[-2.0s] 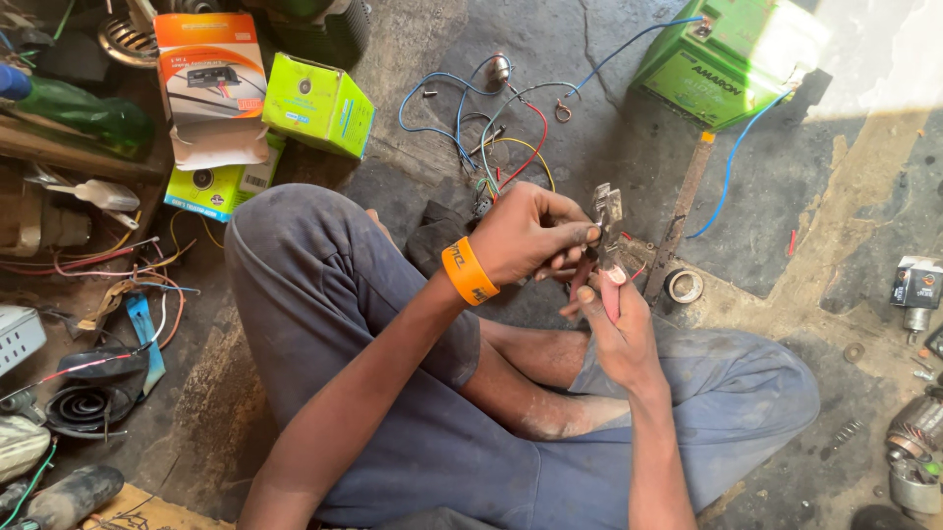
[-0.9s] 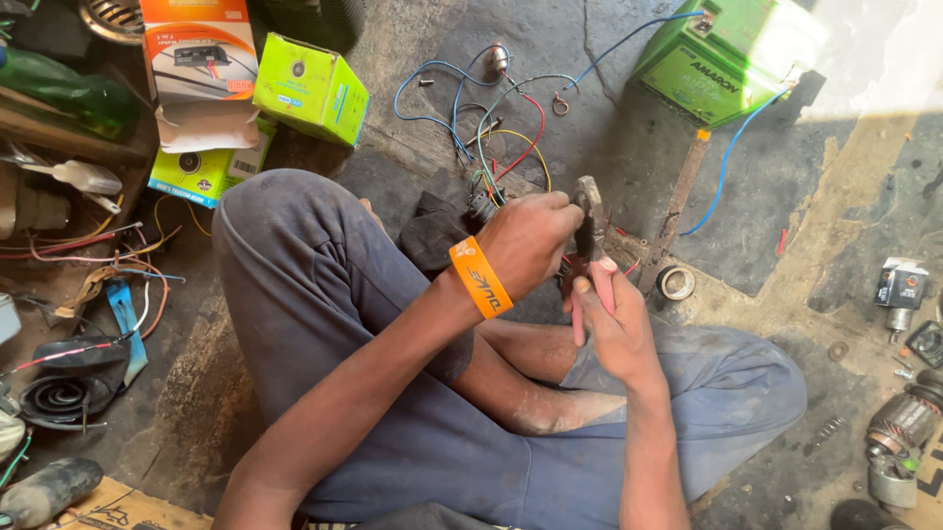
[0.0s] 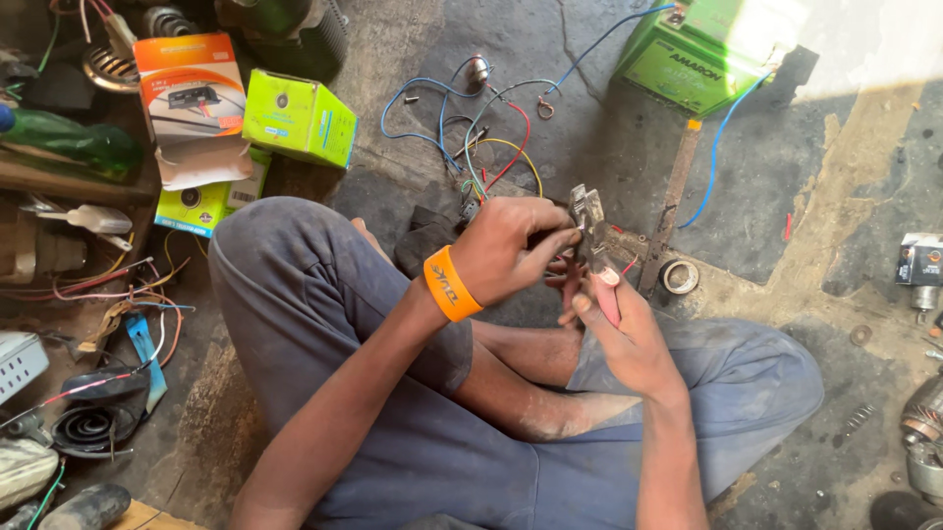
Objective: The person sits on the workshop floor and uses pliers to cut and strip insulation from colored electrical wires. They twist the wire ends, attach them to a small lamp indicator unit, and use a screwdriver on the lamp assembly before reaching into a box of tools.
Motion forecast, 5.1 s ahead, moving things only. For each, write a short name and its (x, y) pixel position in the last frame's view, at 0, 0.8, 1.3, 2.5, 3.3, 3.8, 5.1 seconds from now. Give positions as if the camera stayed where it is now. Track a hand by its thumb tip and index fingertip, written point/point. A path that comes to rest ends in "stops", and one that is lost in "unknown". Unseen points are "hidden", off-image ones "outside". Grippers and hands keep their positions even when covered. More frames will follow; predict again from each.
pink-handled pliers: (592, 262) (598, 263) (606, 264) (593, 275) (622, 249) (627, 243) (649, 245)
left hand: (572, 238)/(569, 236) (577, 225)/(582, 252) (585, 234)/(585, 258) (571, 253)/(560, 249) (583, 282)/(593, 279) (590, 264)/(593, 250) (503, 219)/(519, 209)
right hand: (578, 298)/(569, 277) (585, 297)/(566, 280) (590, 289)/(586, 283) (585, 302)/(571, 290) (620, 270)/(604, 242) (627, 245)/(617, 229) (646, 233)/(630, 225)

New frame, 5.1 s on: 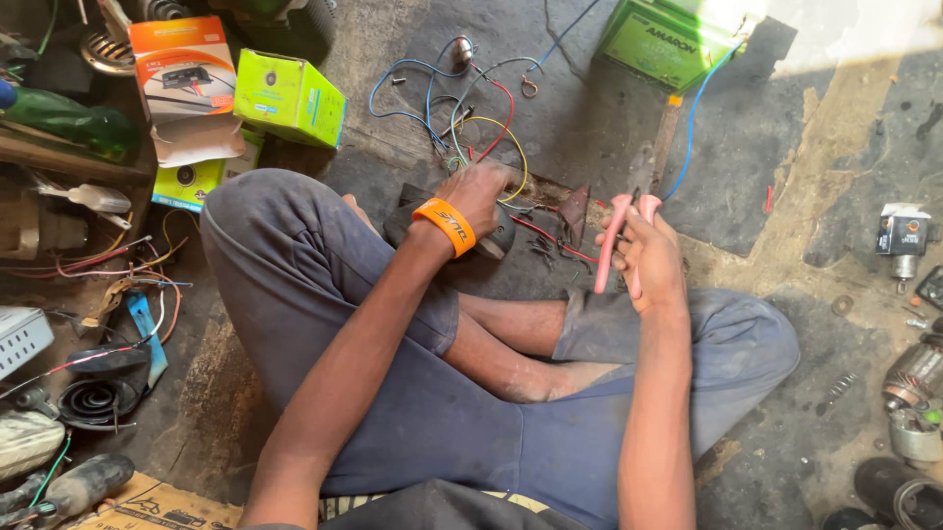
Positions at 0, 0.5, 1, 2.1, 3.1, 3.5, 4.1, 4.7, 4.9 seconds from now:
pink-handled pliers: (631, 215) (602, 218) (594, 219) (583, 213) stops
black indicator lamp with wire leads: (494, 236) (493, 230) (492, 239) (513, 249) (554, 208) (555, 193) (569, 192) (563, 199) (568, 200)
thick blue battery wire: (691, 121) (691, 121) (691, 121) (691, 121) (691, 121) (691, 121) (688, 115) (746, 125) (722, 122)
left hand: (492, 198)/(507, 187) (474, 205)/(479, 195) (483, 194)/(486, 187) (535, 199)/(546, 180) (551, 138)/(556, 141) (576, 140)/(577, 146) (589, 157)/(579, 143) (588, 134)/(594, 132) (595, 157)/(591, 149)
right hand: (631, 207)/(616, 201) (594, 226)/(598, 197) (624, 218)/(633, 200) (566, 228)/(558, 212) (654, 187)/(662, 169) (698, 191)/(715, 173) (651, 211)/(657, 190) (708, 186)/(721, 169) (681, 187)/(695, 174)

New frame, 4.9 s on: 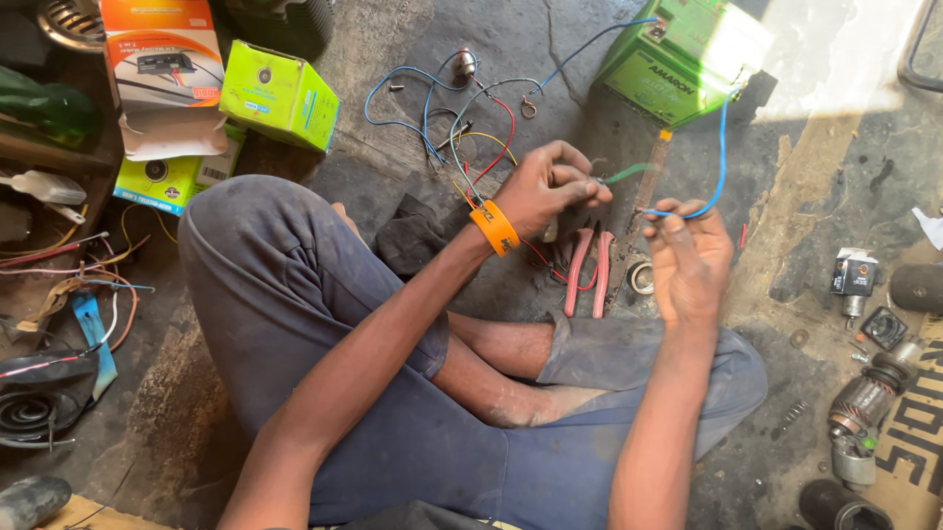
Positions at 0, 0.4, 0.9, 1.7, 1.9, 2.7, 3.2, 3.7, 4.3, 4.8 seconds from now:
thick blue battery wire: (723, 169) (711, 169) (709, 164) (716, 165) (707, 164) (665, 145) (668, 146) (672, 152) (670, 140) (677, 143)
left hand: (590, 184)/(585, 175) (602, 210)/(599, 204) (607, 216)/(604, 216) (606, 200)/(600, 198) (608, 214)/(607, 208) stops
right hand: (669, 220)/(682, 209) (638, 218)/(656, 205) (640, 213)/(653, 206) (643, 221)/(661, 211) (635, 221)/(652, 210) (614, 230)/(627, 206) (609, 231)/(621, 209) (616, 221)/(618, 223) (620, 229)/(600, 227) (608, 221)/(594, 225)

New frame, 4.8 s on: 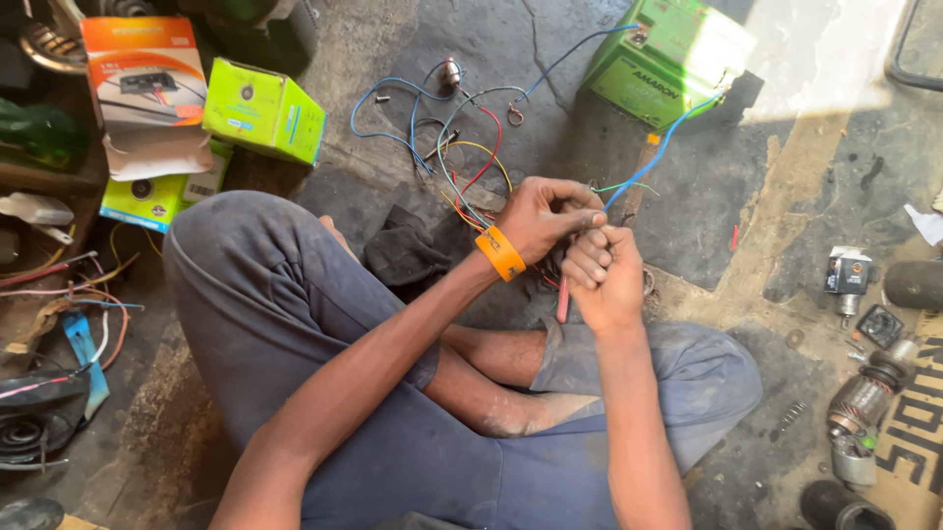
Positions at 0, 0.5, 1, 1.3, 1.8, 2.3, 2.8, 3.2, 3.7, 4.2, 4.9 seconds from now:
thick blue battery wire: (662, 147) (651, 141) (674, 156) (681, 157) (685, 150) (670, 118) (657, 107) (660, 113) (661, 115) (660, 104) (658, 124)
left hand: (599, 218)/(598, 216) (593, 210)/(591, 210) (590, 185)/(582, 174) (593, 230)/(601, 216) (585, 198)/(582, 175) (589, 79)/(579, 58) (592, 35)/(583, 14) (606, 52)/(599, 28) (604, 50)/(592, 36) (603, 44)/(586, 35) (650, 79)/(633, 50)
right hand: (598, 225)/(585, 229) (594, 230)/(598, 216) (632, 233)/(628, 251) (651, 234)/(645, 252) (655, 219)/(627, 233) (600, 224)/(586, 222) (578, 233)/(569, 233) (574, 235)/(568, 234) (574, 235)/(566, 234) (574, 236)/(567, 235) (665, 46)/(654, 36)

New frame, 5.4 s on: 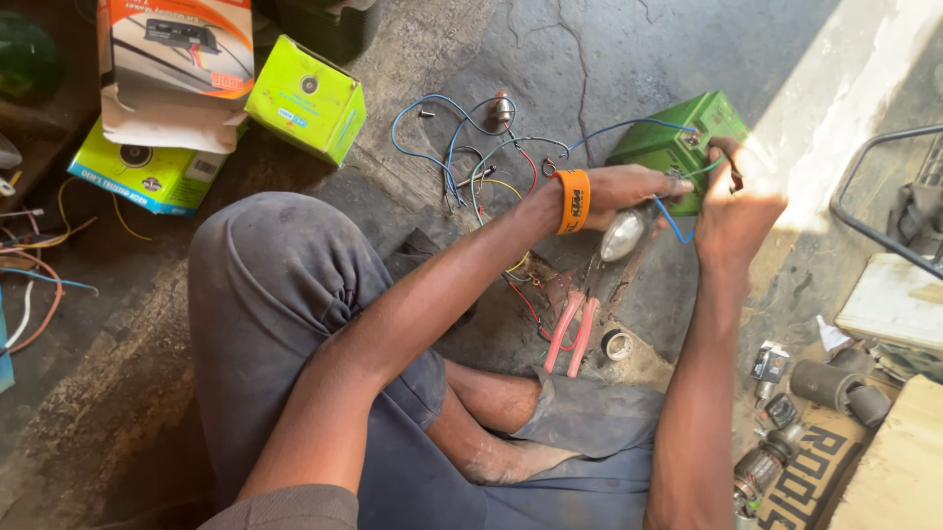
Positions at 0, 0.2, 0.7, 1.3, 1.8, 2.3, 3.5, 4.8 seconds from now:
black indicator lamp with wire leads: (625, 231) (632, 236) (641, 232) (653, 226) (651, 223) (648, 222) (636, 206) (497, 369)
thick blue battery wire: (672, 224) (678, 222) (681, 232) (684, 222) (679, 227) (684, 229) (673, 268) (654, 212)
left hand: (694, 184)/(681, 203) (683, 193)/(687, 211) (684, 192)/(689, 198) (675, 187)/(669, 183) (678, 188)/(659, 168) (677, 188)/(663, 174) (655, 205)/(664, 176) (554, 333)/(533, 336)
right hand: (720, 154)/(718, 143) (714, 156)/(721, 146) (711, 155)/(710, 148) (708, 156)/(705, 146) (720, 152)/(720, 143) (719, 153)/(715, 146) (724, 184)/(731, 160) (647, 250)/(622, 249)

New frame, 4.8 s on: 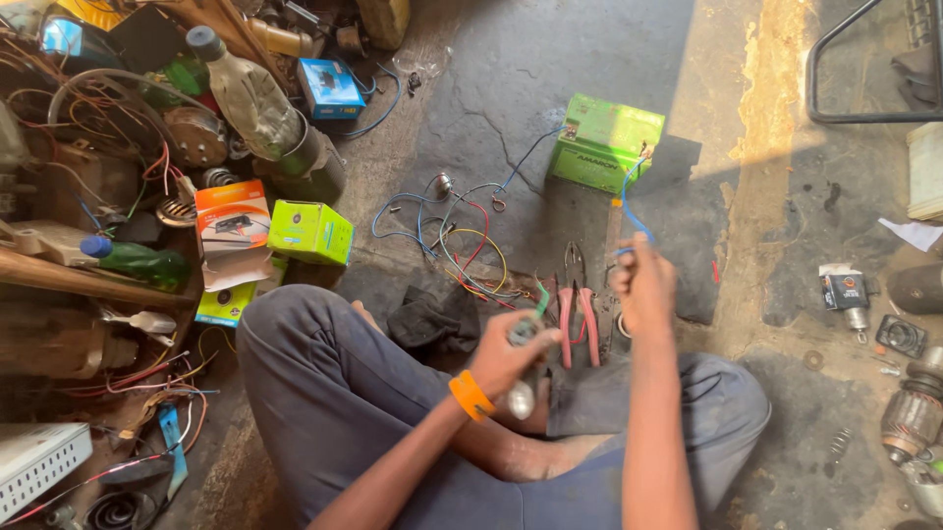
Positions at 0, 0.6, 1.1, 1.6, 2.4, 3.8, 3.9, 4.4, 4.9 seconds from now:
black indicator lamp with wire leads: (522, 383) (504, 322) (517, 318) (526, 301) (539, 282) (533, 315) (525, 320) (506, 320) (507, 317)
thick blue battery wire: (625, 203) (603, 215) stops
left hand: (558, 334)/(544, 344) (500, 259)/(523, 264) (511, 265)/(521, 261) (508, 261)/(500, 252) (510, 263)/(502, 251) (523, 262)/(519, 255) (526, 266)/(515, 258) (519, 272)/(522, 241) (515, 261)/(517, 236)
right hand: (641, 237)/(621, 247) (556, 286)/(539, 290) (539, 287)/(528, 286) (534, 291)/(519, 288) (521, 302)/(537, 268) (541, 308)/(520, 280) (518, 329)/(515, 292) (488, 349)/(500, 300) (489, 346)/(497, 294)

